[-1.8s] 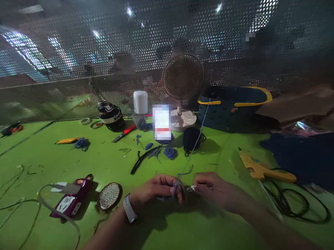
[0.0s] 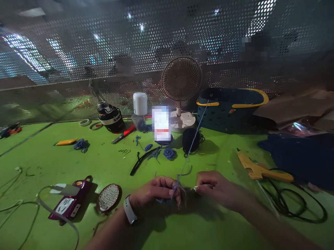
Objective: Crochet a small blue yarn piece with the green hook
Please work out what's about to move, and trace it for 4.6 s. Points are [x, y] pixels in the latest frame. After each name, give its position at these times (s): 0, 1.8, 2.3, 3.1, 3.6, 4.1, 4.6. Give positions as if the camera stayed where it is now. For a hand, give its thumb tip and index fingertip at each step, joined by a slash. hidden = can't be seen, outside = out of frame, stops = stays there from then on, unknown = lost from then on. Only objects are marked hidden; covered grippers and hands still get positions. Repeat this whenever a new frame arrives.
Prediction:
small blue crochet piece: [173, 192] [183, 177] [186, 182] [184, 193] [180, 189] [183, 181] [184, 179]
white thread snips: [195, 189] [192, 178] [191, 178] [205, 176] [205, 176] [205, 176] hidden
left hand: [175, 193]/[180, 201] [188, 196]/[196, 192] [190, 202]/[194, 202] [190, 196]/[192, 201] [186, 187]/[189, 189] [184, 179]/[181, 180] [185, 179]/[181, 183]
right hand: [194, 185]/[206, 195] [190, 171]/[193, 192] [188, 174]/[196, 189] [193, 189]/[181, 177] [210, 149]/[206, 152] [185, 193]/[181, 182] [189, 185]/[191, 187]

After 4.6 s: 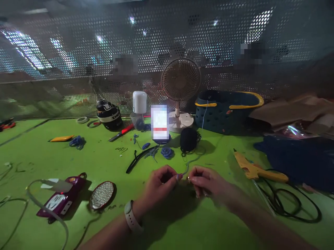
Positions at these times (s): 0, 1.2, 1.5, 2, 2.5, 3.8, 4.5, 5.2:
small blue crochet piece: [181, 177] [182, 181] [178, 182] [182, 181] [179, 177] [181, 181] [183, 170] [181, 183]
left hand: [182, 177]/[178, 181] [181, 183]/[185, 180] [180, 185]/[184, 170] [182, 180]/[178, 184] [174, 168]/[178, 180] [179, 176]/[176, 176] unknown
right hand: [186, 183]/[188, 186] [186, 176]/[180, 177] [180, 186]/[183, 185] [183, 183]/[188, 188] [184, 179]/[189, 185] [183, 185]/[188, 193] [187, 178]/[184, 176] [194, 174]/[196, 177]

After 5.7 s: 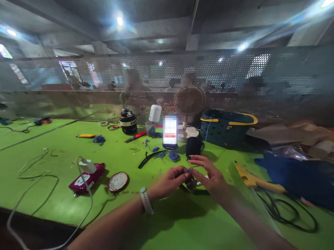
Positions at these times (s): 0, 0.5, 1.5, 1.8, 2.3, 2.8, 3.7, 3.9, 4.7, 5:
small blue crochet piece: [190, 176] [192, 175] [191, 173] [191, 173] [183, 167] [182, 165] [183, 168] [184, 169] [184, 171] [184, 172]
white thread snips: [199, 182] [199, 182] [199, 182] [199, 182] [203, 181] [204, 178] [196, 167] [195, 170] [192, 171] [192, 171]
left hand: [193, 174]/[191, 180] [196, 180]/[196, 180] [192, 174]/[188, 181] [194, 176]/[190, 177] [188, 167]/[185, 169] [188, 166]/[186, 166] [190, 170]/[188, 170] [191, 172]/[190, 172] [192, 174]/[192, 174] [192, 174]/[192, 175]
right hand: [194, 169]/[192, 162] [193, 169]/[194, 173] [204, 162]/[197, 170] [192, 170]/[195, 179] [204, 181]/[197, 171] [206, 183]/[202, 179] [199, 166]/[197, 176] [198, 168]/[195, 176] [195, 170]/[190, 172] [194, 172]/[189, 170]

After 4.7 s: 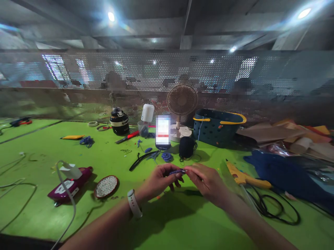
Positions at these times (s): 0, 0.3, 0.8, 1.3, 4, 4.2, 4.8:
small blue crochet piece: [176, 172] [176, 173] [176, 174] [177, 167] [177, 167] [177, 166] [179, 164]
white thread snips: [184, 172] [184, 172] [184, 174] [190, 178] hidden [188, 182] [188, 182]
left hand: [184, 175]/[184, 174] [183, 175]/[184, 175] [184, 178]/[184, 178] [179, 168]/[182, 164] [179, 167]/[178, 171] [179, 166]/[178, 170] [167, 154]/[173, 163]
right hand: [187, 171]/[182, 172] [186, 173]/[182, 171] [186, 173]/[182, 174] [189, 175]/[192, 181] unknown

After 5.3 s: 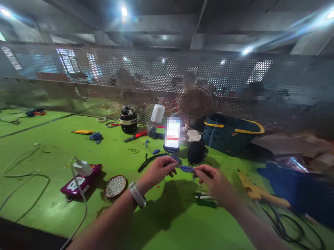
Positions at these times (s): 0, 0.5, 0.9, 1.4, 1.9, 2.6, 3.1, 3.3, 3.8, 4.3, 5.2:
small blue crochet piece: [187, 169] [187, 174] [180, 166] [177, 163] [176, 161] [177, 164] [179, 164] stops
green crochet hook: [207, 203] [207, 203] [207, 203] [207, 203] [207, 203] [203, 182] [198, 182] [200, 177] [197, 180] [196, 179] [192, 179]
left hand: [182, 165]/[180, 168] [189, 168]/[192, 178] [186, 167]/[184, 168] [182, 164]/[177, 164] [179, 163]/[174, 162] [183, 168]/[177, 160] [183, 166]/[175, 160] [183, 164]/[175, 159] [182, 163]/[174, 160] [182, 163]/[175, 160] [183, 165]/[178, 161]
right hand: [194, 169]/[192, 174] [194, 176]/[189, 174] [195, 176]/[191, 173] [212, 175]/[209, 176] [221, 200]/[215, 200] [208, 195]/[207, 194] [199, 191]/[195, 182] [202, 187]/[196, 177] [199, 187]/[192, 180] [199, 187]/[192, 179] [192, 185]/[190, 182]

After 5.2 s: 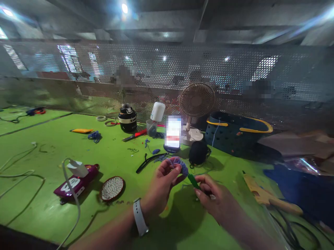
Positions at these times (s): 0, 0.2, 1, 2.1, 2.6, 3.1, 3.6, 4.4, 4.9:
green crochet hook: [193, 181] [192, 183] [192, 182] [192, 178] [196, 179] [200, 180] [205, 185] [202, 178] [200, 181]
left hand: [184, 167]/[179, 162] [181, 165]/[179, 164] [187, 168]/[182, 170] [186, 168]/[180, 169] [185, 171]/[180, 172] [186, 173]/[180, 171] [187, 175]/[181, 170] [185, 171]/[182, 163] [188, 177]/[185, 169]
right hand: [193, 189]/[191, 185] [191, 191]/[190, 188] [190, 186]/[190, 186] [193, 181]/[190, 191] [198, 182]/[196, 191] [201, 184]/[200, 192] [207, 188]/[208, 199] [203, 181]/[203, 194] [203, 183]/[202, 194]

